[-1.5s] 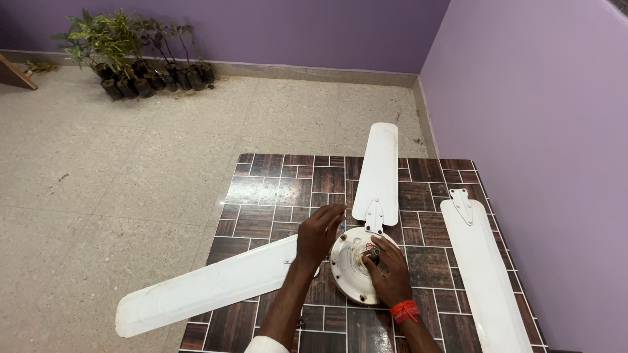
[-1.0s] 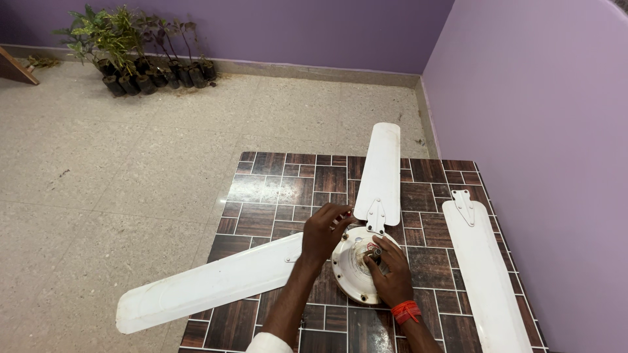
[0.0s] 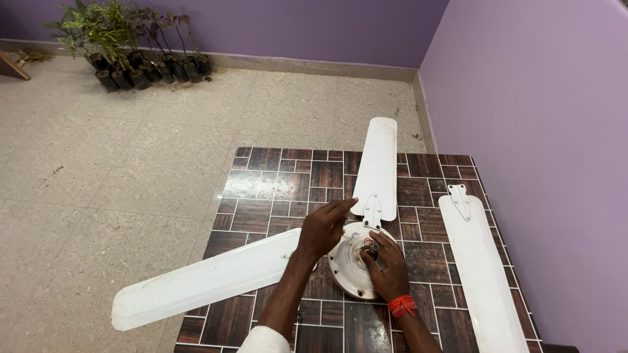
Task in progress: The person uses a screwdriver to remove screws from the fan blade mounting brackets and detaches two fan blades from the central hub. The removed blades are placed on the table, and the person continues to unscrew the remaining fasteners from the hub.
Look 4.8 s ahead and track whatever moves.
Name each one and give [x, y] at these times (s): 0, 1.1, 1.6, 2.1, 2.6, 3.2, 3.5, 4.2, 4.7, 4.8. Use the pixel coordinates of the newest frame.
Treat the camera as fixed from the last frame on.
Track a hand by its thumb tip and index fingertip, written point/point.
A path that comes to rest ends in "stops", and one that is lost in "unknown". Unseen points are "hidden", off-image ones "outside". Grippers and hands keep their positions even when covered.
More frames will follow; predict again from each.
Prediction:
small screwdriver with red cap: hidden hidden hidden [333, 240] [287, 276] hidden hidden [294, 268] [338, 251] [339, 248]
left hand: [348, 216]/[354, 202] [343, 236]/[342, 232] [345, 233]/[339, 229] [337, 240]/[333, 236] [294, 277]/[288, 277] [289, 298]/[286, 296] [293, 300]/[290, 299] [293, 270]/[298, 252] [339, 259]/[344, 235] [341, 254]/[345, 231]
right hand: [361, 255]/[367, 251] [363, 256]/[368, 251] [363, 256]/[369, 252] [364, 255]/[369, 246] [365, 254]/[370, 241] [365, 252]/[370, 243] [364, 252]/[369, 244] [363, 255]/[368, 245] [361, 258]/[370, 234] [361, 258]/[368, 237]

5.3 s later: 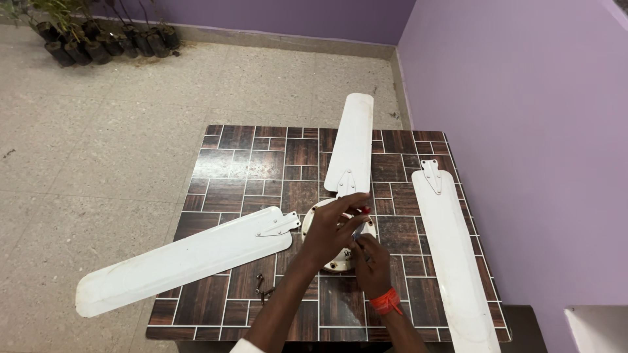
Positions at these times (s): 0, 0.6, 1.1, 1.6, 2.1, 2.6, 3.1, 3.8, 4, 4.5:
small screwdriver with red cap: [361, 222] [391, 193] [370, 192] [370, 189] [361, 189] [359, 185] [354, 182] [358, 188] stops
left hand: [367, 219]/[368, 195] [337, 195]/[328, 180] [339, 196]/[338, 190] [335, 195]/[336, 193] [349, 194]/[351, 181] [349, 187]/[350, 177] [354, 186]/[357, 181] [358, 193]/[356, 185] stops
right hand: [351, 243]/[348, 242] [370, 199]/[364, 201] [358, 197]/[357, 197] [356, 196]/[356, 196] [354, 198]/[353, 193] [354, 198]/[353, 189] [354, 201]/[352, 192] [361, 198]/[357, 191] [356, 200]/[356, 189] [354, 200]/[355, 194]

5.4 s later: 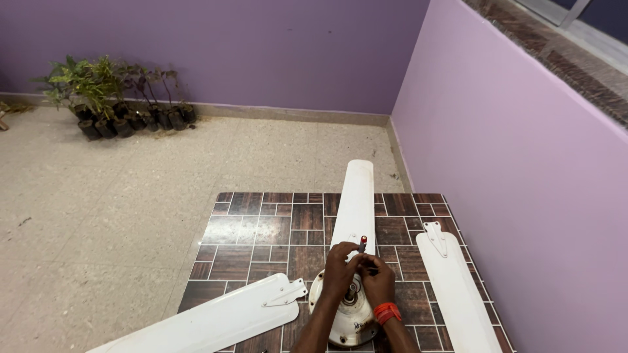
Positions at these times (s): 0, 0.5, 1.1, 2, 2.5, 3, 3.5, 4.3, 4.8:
small screwdriver with red cap: [361, 247] [369, 253] [370, 258] [363, 251] [365, 247] [369, 247] [367, 252] stops

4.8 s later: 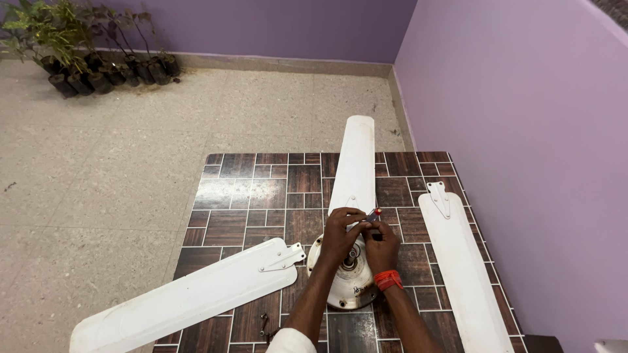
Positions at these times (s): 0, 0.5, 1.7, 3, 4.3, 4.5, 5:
small screwdriver with red cap: [370, 218] [366, 214] [366, 214] [367, 213] [348, 209] [337, 207] [337, 206]
left hand: [369, 225]/[367, 219] [365, 221]/[365, 215] [364, 221]/[363, 215] [366, 220]/[363, 216] [359, 212]/[350, 213] [350, 208]/[344, 208] [350, 208]/[344, 209]

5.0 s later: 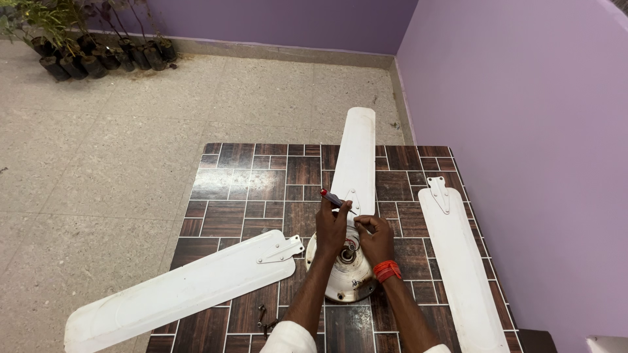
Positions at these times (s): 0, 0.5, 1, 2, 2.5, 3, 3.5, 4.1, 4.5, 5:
small screwdriver with red cap: [336, 200] [339, 199] [360, 201] [368, 202] [375, 210] [379, 218] [369, 234] [374, 234] stops
small dark screw: hidden hidden hidden hidden hidden hidden [323, 213] [288, 265] [261, 305] hidden
left hand: [349, 202]/[343, 203] [346, 203]/[346, 204] [368, 214]/[366, 222] [364, 212]/[366, 213] [366, 212]/[364, 221] [355, 209]/[359, 205] [334, 205]/[329, 192] [259, 302]/[258, 285] [258, 311]/[256, 302] [265, 315]/[265, 306]
right hand: [357, 225]/[355, 222] [366, 219]/[365, 218] [369, 221]/[367, 221] [361, 226]/[359, 224] [358, 230]/[357, 228] [359, 226]/[368, 218] [354, 225]/[353, 221] [358, 225]/[359, 221] stops

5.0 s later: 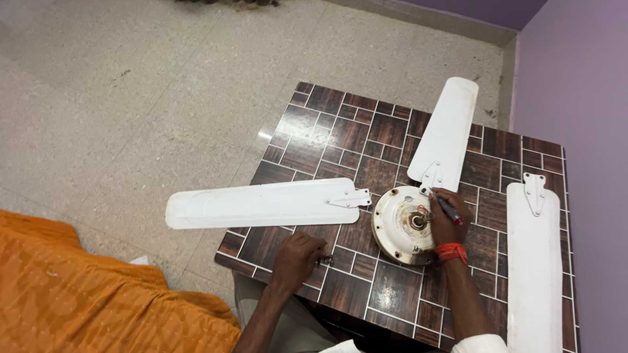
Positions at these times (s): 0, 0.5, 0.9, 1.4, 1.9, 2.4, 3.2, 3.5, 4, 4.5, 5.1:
small screwdriver with red cap: [447, 209] [443, 209] [447, 209] [448, 210] [457, 194] [438, 182] [435, 175] [433, 174] [420, 164] [421, 166] [423, 169]
left hand: [321, 251]/[323, 243] [397, 194]/[398, 180] [412, 177]/[402, 162] [410, 173]/[400, 173] [410, 175]/[394, 167] [408, 177]/[395, 171] [427, 177]/[431, 170] [425, 178]/[430, 170] [416, 173]/[419, 167] [419, 174]/[420, 170] [419, 178]/[419, 170]
right hand: [432, 196]/[434, 193] [430, 196]/[433, 193] [431, 196]/[431, 190] [431, 195]/[432, 191] [437, 191]/[457, 182] [423, 185]/[434, 175] [424, 185]/[424, 179] [422, 184]/[422, 177] [420, 186]/[419, 180] [418, 188]/[417, 185] [416, 188]/[416, 186]

